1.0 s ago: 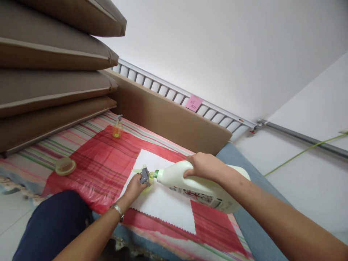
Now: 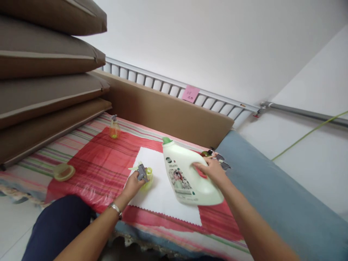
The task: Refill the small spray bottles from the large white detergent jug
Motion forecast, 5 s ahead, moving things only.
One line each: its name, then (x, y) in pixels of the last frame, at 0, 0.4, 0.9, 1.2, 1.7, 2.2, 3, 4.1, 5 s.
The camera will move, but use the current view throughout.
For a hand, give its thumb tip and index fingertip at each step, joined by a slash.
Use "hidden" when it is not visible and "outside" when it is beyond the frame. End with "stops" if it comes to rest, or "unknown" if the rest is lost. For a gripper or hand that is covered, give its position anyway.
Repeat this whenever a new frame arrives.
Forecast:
large white detergent jug: (189, 174) (177, 154) stops
grey trigger spray head with tube: (141, 173) (140, 171) (139, 170) (137, 165) (152, 128) (154, 140) (147, 160) (145, 162) (146, 157)
left hand: (148, 178)/(146, 171) (148, 178)/(145, 169) (148, 176)/(144, 166) (147, 171)/(142, 163) (166, 132)/(163, 129) (167, 145)/(163, 142) (157, 164)/(155, 161) (156, 167)/(153, 167) (156, 162)/(150, 163)
right hand: (194, 163)/(196, 164) (183, 156)/(186, 161) (194, 171)/(197, 166) (199, 180)/(198, 176) (198, 182)/(194, 179) (195, 183)/(191, 180) (188, 185)/(184, 183) (185, 187)/(181, 188) (175, 194)/(171, 193)

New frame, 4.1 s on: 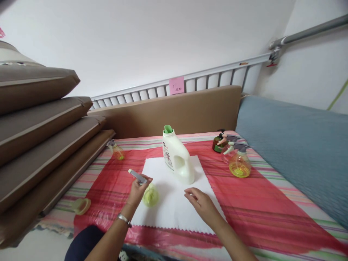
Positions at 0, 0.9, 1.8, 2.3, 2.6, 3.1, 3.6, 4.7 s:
yellow translucent spray bottle: (151, 195) (151, 195) (168, 193) (168, 191) (169, 193) (168, 195) (172, 202) (169, 198)
grey trigger spray head with tube: (138, 177) (141, 171) (145, 163) (143, 159) (148, 162) (147, 166) (151, 172) (144, 173)
left hand: (151, 179)/(150, 180) (152, 173)/(148, 175) (154, 163)/(160, 168) (151, 159)/(157, 164) (158, 161)/(161, 167) (158, 167)/(162, 173) (163, 172)/(168, 180) (159, 170)/(161, 177)
right hand: (187, 193)/(185, 194) (179, 204)/(177, 203) (182, 202)/(180, 181) (187, 202)/(183, 181) (186, 202)/(184, 183) (184, 202)/(182, 184) (189, 190)/(168, 201) (190, 189)/(169, 193)

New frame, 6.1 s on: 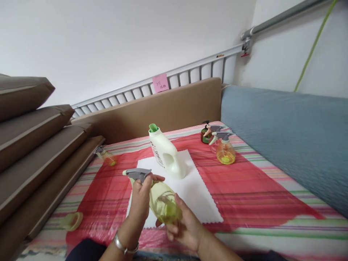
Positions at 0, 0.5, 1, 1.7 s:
yellow translucent spray bottle: (164, 202) (165, 204) (168, 201) (182, 227)
grey trigger spray head with tube: (138, 174) (139, 174) (142, 169) (172, 203)
left hand: (152, 174)/(160, 180) (154, 176)/(162, 180) (162, 181)/(162, 175) (185, 213)/(185, 212)
right hand: (174, 191)/(157, 204) (174, 192)/(159, 206) (178, 187)/(160, 205) (172, 213)/(170, 201)

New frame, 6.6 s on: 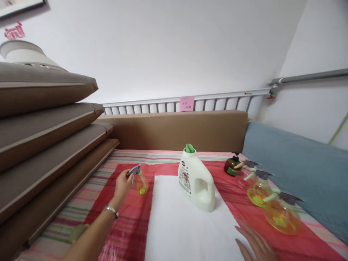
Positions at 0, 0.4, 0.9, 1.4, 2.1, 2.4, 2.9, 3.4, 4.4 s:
large white detergent jug: (196, 180) (196, 180) (196, 180) (196, 180) (196, 180) (196, 180) (196, 180) (191, 177) (216, 232)
small yellow translucent spray bottle: (141, 184) (141, 184) (139, 186) (143, 195) (150, 199) (151, 206) (160, 216) (163, 217) (159, 212)
grey trigger spray head with tube: (134, 171) (137, 176) (152, 183) (150, 195) (203, 206) (169, 191) (152, 187) stops
left hand: (133, 173)/(133, 171) (135, 180)/(135, 176) (140, 188)/(138, 178) (145, 196)/(146, 183) (154, 204)/(149, 188) (155, 214)/(154, 194) (160, 226)/(164, 203) (165, 224)/(164, 203) (163, 224)/(162, 200)
right hand: (237, 241)/(235, 227) (148, 190)/(150, 175) (144, 183)/(145, 179) (143, 193)/(145, 188) (187, 201)/(191, 198) (168, 195)/(171, 195) (175, 191)/(174, 187) (200, 180)/(203, 181) (217, 223)/(223, 219)

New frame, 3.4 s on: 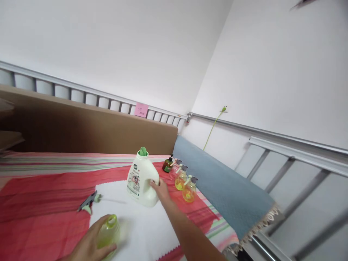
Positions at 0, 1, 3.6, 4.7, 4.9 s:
large white detergent jug: (142, 179) (170, 217) (171, 192) (169, 189) (167, 189)
left hand: (112, 243)/(111, 217) (113, 242)/(113, 212) (117, 249)/(116, 215) stops
right hand: (151, 180)/(152, 181) (172, 208)/(173, 204) (165, 200)/(170, 189) (163, 197)/(163, 187) (160, 199)/(163, 188)

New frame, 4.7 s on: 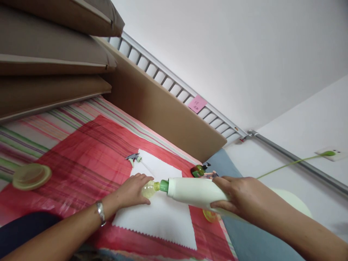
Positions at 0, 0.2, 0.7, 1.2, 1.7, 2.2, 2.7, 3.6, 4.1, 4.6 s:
large white detergent jug: (231, 200) (231, 199) (232, 195) (235, 191) (237, 187) (238, 183) (237, 181) (237, 180) (222, 197) (187, 169)
small yellow translucent spray bottle: (148, 189) (149, 189) (149, 189) (148, 188) (148, 189) (148, 189) (148, 189) (148, 188) (146, 183) (142, 187)
left hand: (150, 205)/(155, 181) (150, 205)/(154, 181) (149, 204)/(151, 181) (149, 204)/(151, 181) (149, 204)/(151, 181) (149, 205)/(151, 182) (148, 204)/(150, 182) (148, 204)/(150, 181) (147, 195)/(147, 177) (145, 195)/(146, 176)
right hand: (215, 201)/(218, 192) (213, 200)/(219, 193) (212, 198)/(218, 192) (212, 196)/(219, 190) (209, 192)/(213, 187) (207, 192)/(210, 186) (204, 189)/(208, 188) (204, 187)/(207, 188) (207, 191)/(210, 188) (199, 168)/(198, 171)

